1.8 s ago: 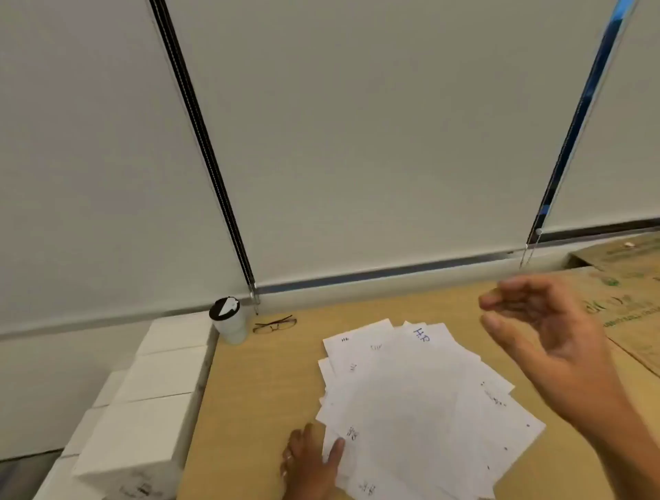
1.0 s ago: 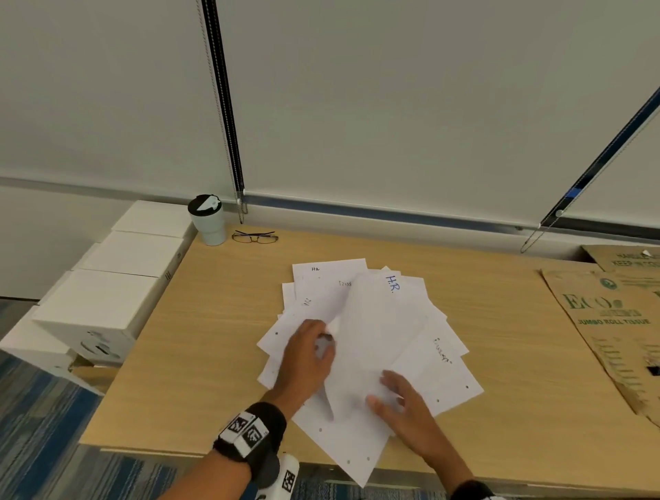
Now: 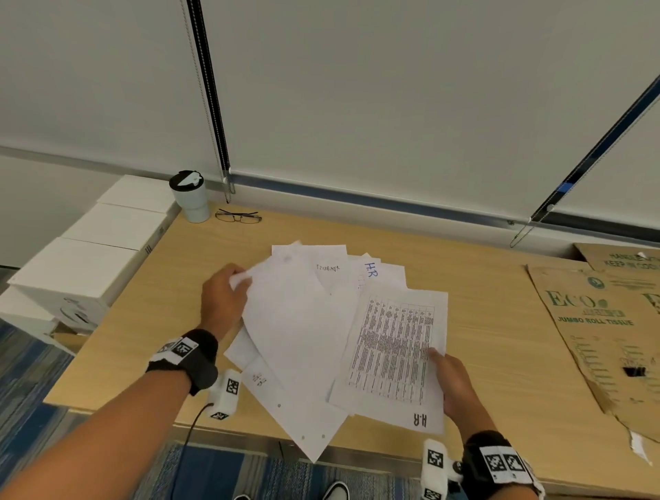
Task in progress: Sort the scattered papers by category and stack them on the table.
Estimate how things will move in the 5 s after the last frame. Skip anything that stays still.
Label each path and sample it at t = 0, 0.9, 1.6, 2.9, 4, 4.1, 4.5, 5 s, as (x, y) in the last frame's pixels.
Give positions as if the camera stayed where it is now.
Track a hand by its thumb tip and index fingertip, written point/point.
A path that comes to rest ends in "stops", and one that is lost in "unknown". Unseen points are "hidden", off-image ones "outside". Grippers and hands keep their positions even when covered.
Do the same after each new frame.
printed table sheet headed HR in black: (395, 356) (344, 367) (303, 353) (184, 322) stops
printed sheet with small corner label: (299, 325) (399, 317) hidden hidden hidden hidden hidden hidden
printed sheets headed Tasklist: hidden hidden hidden (331, 366) (347, 338) (348, 342) (344, 350) (329, 343)
left hand: (248, 280)/(246, 280) (293, 421)/(311, 424) (299, 327)/(299, 299) (298, 364)/(277, 333) (275, 320)/(274, 322) (275, 319)/(275, 321) (259, 332)/(268, 325) (294, 351)/(305, 335)
right hand: (431, 351)/(420, 353) (365, 369)/(371, 376) (313, 325)/(324, 318) (370, 356)/(388, 348) (346, 394)/(335, 343) (343, 401)/(338, 361) (337, 423)/(334, 382) (320, 417)/(321, 384)

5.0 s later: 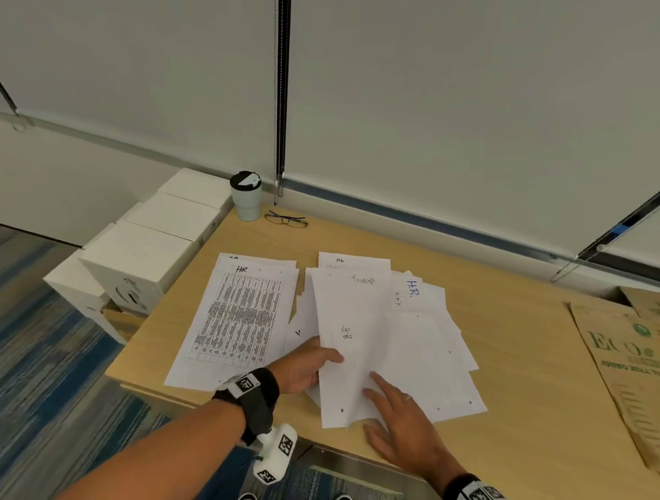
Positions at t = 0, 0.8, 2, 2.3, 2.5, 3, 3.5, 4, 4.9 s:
printed sheets headed Tasklist: (371, 356) (331, 341) (316, 297) (270, 305) (256, 314) (242, 314) stops
printed sheets headed Tasklist: hidden (419, 361) (419, 361) (419, 361) (419, 361) (407, 365) (397, 299) (384, 318) (373, 290)
left hand: (343, 359)/(352, 345) (321, 308)/(328, 307) (269, 284)/(269, 280) (239, 305)/(235, 300) (222, 315)/(214, 308) (292, 322)/(298, 305) (355, 290)/(353, 281) (379, 348)/(372, 337) (345, 308)/(314, 304)
right hand: (362, 428)/(363, 396) (361, 380)/(360, 370) (336, 273)/(341, 258) (319, 312)/(345, 292) (311, 371)/(348, 331) (344, 371)/(346, 355) (442, 319)/(468, 300) (402, 333)/(407, 326) (381, 326)/(386, 317)

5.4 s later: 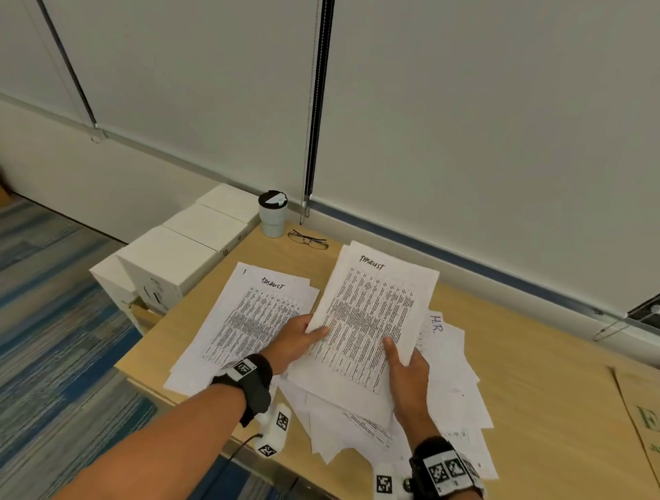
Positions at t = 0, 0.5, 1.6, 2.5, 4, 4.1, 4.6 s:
printed sheets headed Tasklist: (368, 322) (250, 335) (242, 329) (242, 329) hidden hidden hidden
printed sheet headed H.R. in blue: (438, 345) (388, 349) (373, 385) (345, 363) (244, 328) stops
blank white sheet: hidden hidden (437, 376) (425, 383) (372, 321) (379, 322) (495, 412)
left hand: (328, 329)/(330, 325) (222, 327)/(217, 317) (325, 369)/(317, 331) (307, 340)/(307, 333) (347, 306)/(350, 296) (354, 308)/(356, 298) (374, 384)/(347, 338)
right hand: (387, 339)/(390, 332) (319, 386)/(359, 353) (361, 420)/(413, 406) (413, 401)/(456, 393) (406, 308)/(429, 291) (410, 344)/(422, 330) (544, 455)/(539, 450)

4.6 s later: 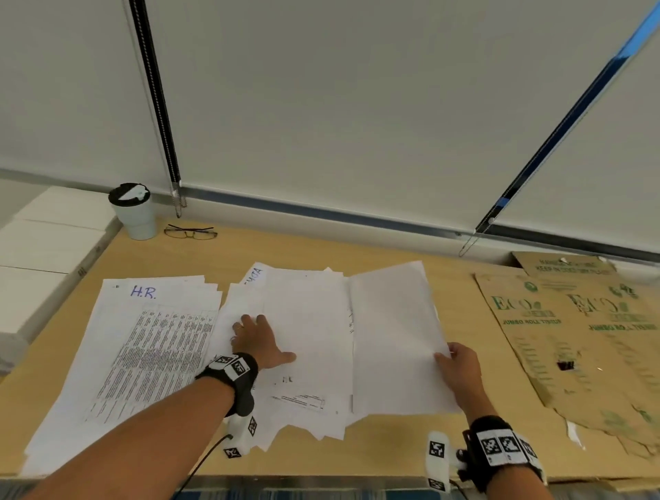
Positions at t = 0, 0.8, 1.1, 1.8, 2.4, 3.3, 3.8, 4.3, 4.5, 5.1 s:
blank white sheet: (400, 340) (435, 357) stops
hole-punched printed sheets headed HR: (306, 335) (310, 324) (351, 304) (253, 336) (189, 412) (293, 365) (354, 366) (353, 359) (337, 359) (260, 325)
left hand: (296, 357)/(259, 322) (277, 326)/(277, 314) (254, 307)/(274, 305) (220, 306)/(220, 303) (164, 375)/(156, 366) (268, 334)/(264, 327) (289, 338)/(260, 309) (286, 348)/(269, 330) (308, 364)/(279, 364) (211, 344)/(210, 329)
right hand: (440, 359)/(436, 357) (413, 369)/(432, 353) (387, 313)/(362, 321) (283, 327)/(280, 326) (299, 369)/(316, 327) (339, 342)/(326, 347) (378, 362)/(386, 370) (376, 351)/(376, 351) (365, 357)/(371, 360) (306, 343)/(327, 323)

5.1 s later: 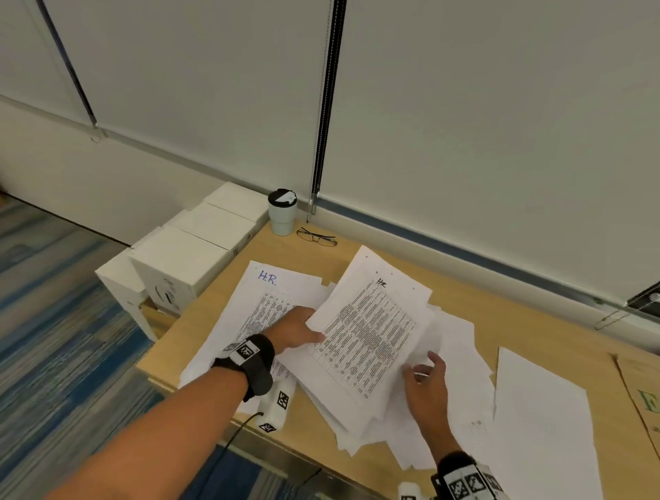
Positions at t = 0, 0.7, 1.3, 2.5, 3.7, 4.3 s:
hole-punched printed sheets headed HR: (363, 335) (269, 339) (255, 331) stops
blank white sheet: hidden (368, 327) (440, 315) (553, 443) (537, 483) hidden
blank white sheet: hidden hidden hidden (425, 381) (526, 346) (541, 439)
left hand: (325, 339)/(324, 325) (226, 350)/(220, 335) (350, 317)/(338, 280) (402, 380)/(370, 332) (396, 367)/(383, 333) (397, 412)/(398, 359)
right hand: (406, 367)/(429, 354) (391, 340)/(403, 344) (487, 326)/(486, 316) outside (554, 367)/(558, 361) (575, 475)/(613, 457)

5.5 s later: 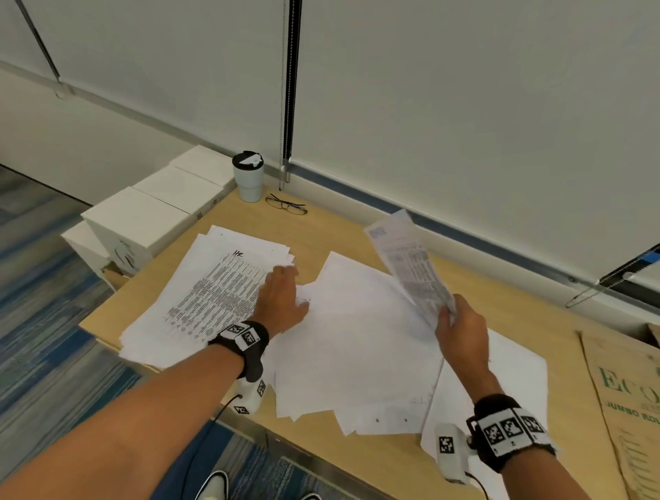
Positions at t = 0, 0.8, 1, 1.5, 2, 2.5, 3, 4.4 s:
printed sheet headed ADMIN in blue: (410, 266) (329, 254) (307, 250) (250, 242) (226, 198) (194, 249) stops
printed table sheet headed H.R in black: (345, 356) (324, 346) (322, 334) (323, 265) (234, 273) (212, 305) (201, 302) (201, 302)
blank white sheet: hidden hidden hidden hidden (318, 296) (318, 296) (330, 318) (472, 404)
left hand: (309, 307)/(294, 276) (309, 319)/(312, 319) (305, 317)/(311, 320) (298, 298)/(303, 285) (200, 270)/(202, 265) (192, 294)/(169, 267) (315, 333)/(304, 322) (323, 332)/(314, 290)
right hand: (447, 308)/(446, 307) (330, 411)/(347, 361) (343, 393)/(340, 360) (350, 273)/(351, 264) (286, 296)/(299, 291) (295, 341)/(336, 320) (354, 362)/(386, 342) (484, 411)/(535, 414)

